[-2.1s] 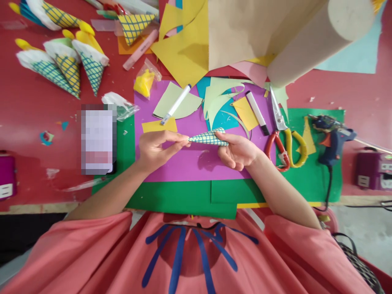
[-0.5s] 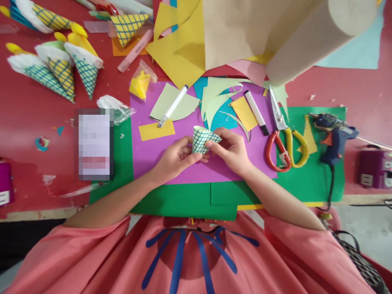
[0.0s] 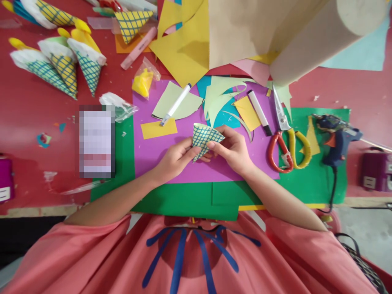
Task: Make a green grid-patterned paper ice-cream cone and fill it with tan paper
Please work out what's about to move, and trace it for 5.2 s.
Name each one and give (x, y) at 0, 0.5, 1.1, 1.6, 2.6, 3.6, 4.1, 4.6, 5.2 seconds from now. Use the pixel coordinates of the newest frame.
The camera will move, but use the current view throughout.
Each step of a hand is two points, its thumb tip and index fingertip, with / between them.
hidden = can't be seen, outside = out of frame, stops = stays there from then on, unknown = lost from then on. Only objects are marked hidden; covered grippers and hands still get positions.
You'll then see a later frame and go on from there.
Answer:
green grid-patterned paper cone: (205, 139) (199, 137) (190, 129) (198, 140) (199, 141) (194, 150) (194, 153) (187, 145) (205, 111)
left hand: (203, 147)/(207, 144) (194, 136)/(188, 139) (191, 131)/(187, 134) (205, 152)/(199, 158) (190, 133)/(187, 143) (184, 145)/(193, 141) (184, 146)/(188, 146) (188, 141)/(180, 141) (194, 144)/(199, 119)
right hand: (207, 143)/(210, 140) (198, 155)/(201, 148) (198, 151)/(207, 160) (203, 148)/(211, 157) (207, 140)/(209, 135) (191, 170)/(193, 164) (194, 169)/(194, 166) (201, 154)/(196, 151) (212, 137)/(209, 120)

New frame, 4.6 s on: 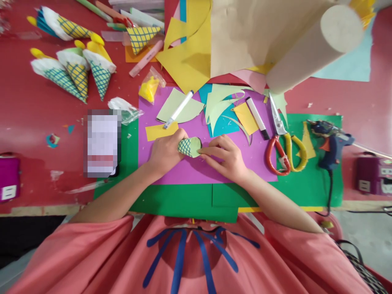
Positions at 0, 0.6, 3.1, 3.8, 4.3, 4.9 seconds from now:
green grid-patterned paper cone: (189, 147) (187, 111) stops
tan paper roll: (314, 51) (314, 51) (263, 117) (265, 128) (273, 122) (267, 147)
left hand: (190, 144)/(182, 144) (196, 146)/(201, 123) (149, 113)/(152, 105) (200, 159)/(201, 124) (183, 132)/(191, 127) (205, 162)/(212, 141)
right hand: (202, 156)/(198, 153) (213, 140)/(210, 124) (282, 103)/(254, 107) (281, 105)/(250, 111) (292, 104)/(268, 102) (257, 140)/(265, 125)

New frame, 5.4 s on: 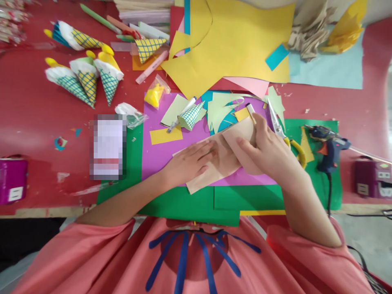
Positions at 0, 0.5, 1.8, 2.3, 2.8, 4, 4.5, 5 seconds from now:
tan paper roll: (248, 145) (253, 147) (279, 154) (230, 155) (251, 157) (293, 175) (256, 173) (260, 163)
tan paper sheet: hidden hidden (190, 159) (188, 184) stops
tan paper sheet: hidden hidden hidden hidden hidden (177, 155) (162, 148) (162, 148)
left hand: (207, 165)/(214, 153) (209, 170)/(213, 146) (213, 166)/(211, 133) (192, 147)/(189, 149) (163, 151)/(157, 160) (204, 170)/(199, 139) (206, 162)/(200, 144) (176, 161)/(166, 131)
right hand: (235, 139)/(248, 115) (244, 138)/(247, 130) (307, 134)/(260, 130) (243, 134)/(221, 142) (262, 138)/(241, 142) (318, 164)/(285, 147) (283, 147)/(244, 149) (274, 144)/(257, 144)

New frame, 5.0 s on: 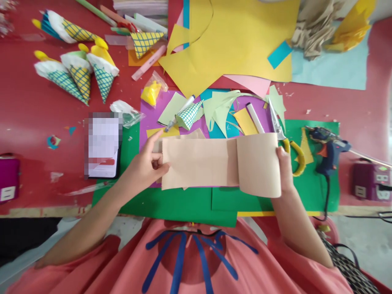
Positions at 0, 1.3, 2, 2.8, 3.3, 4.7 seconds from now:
tan paper roll: (259, 165) (339, 125) (312, 53) stops
tan paper sheet: hidden (188, 160) (193, 159) (198, 161) (199, 150) (205, 151)
left hand: (174, 162)/(163, 131) (204, 169)/(208, 144) (189, 149)/(192, 139) (194, 145)/(198, 137) (191, 142)/(183, 111) (196, 155)/(203, 144)
right hand: (274, 146)/(256, 145) (362, 138)/(351, 116) (310, 71)/(347, 30) (217, 146)/(211, 142) (235, 144)/(224, 135) (219, 158)/(222, 163)

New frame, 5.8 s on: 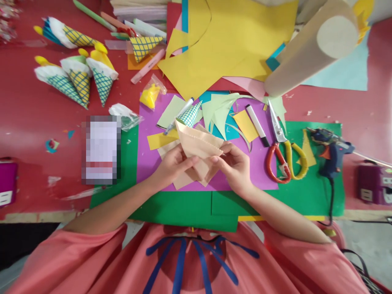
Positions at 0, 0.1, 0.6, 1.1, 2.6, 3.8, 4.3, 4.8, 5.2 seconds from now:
left hand: (201, 157)/(199, 148) (197, 154)/(195, 145) (193, 149)/(193, 145) (186, 142)/(192, 141) (185, 142)/(185, 149) (194, 148)/(186, 151) (196, 152)/(193, 146) (187, 143)/(189, 143) (196, 152)/(196, 144)
right hand: (211, 156)/(217, 158) (212, 158)/(217, 156) (220, 150)/(216, 148) (214, 158)/(209, 156) (210, 158)/(212, 152) (219, 146)/(220, 150) (218, 148)/(221, 148) (214, 152)/(217, 153) (219, 146)/(222, 148)

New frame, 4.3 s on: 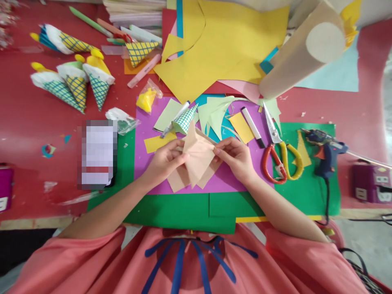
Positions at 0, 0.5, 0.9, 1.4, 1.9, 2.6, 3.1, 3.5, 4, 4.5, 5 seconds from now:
tan paper sheet: (197, 154) (193, 158) (196, 155) (197, 154) (199, 160) (199, 161) (202, 157) (208, 154) (205, 156) (208, 163) (204, 161)
left hand: (192, 155)/(190, 149) (183, 146)/(185, 146) (192, 155)/(192, 147) (190, 154)/(189, 148) (188, 153)/(190, 150) (184, 154)/(191, 155) (184, 154)/(191, 152) (192, 160)/(196, 158) (196, 159)/(196, 153) (191, 161)/(198, 156) (187, 159)/(196, 159)
right hand: (214, 150)/(217, 150) (210, 155)/(213, 155) (215, 149)/(218, 150) (216, 149)/(218, 144) (216, 149)/(216, 148) (220, 149)/(216, 152) (224, 141)/(210, 138) (207, 158)/(204, 147) (206, 160)/(201, 150) (213, 157)/(204, 158) (215, 154)/(211, 146)

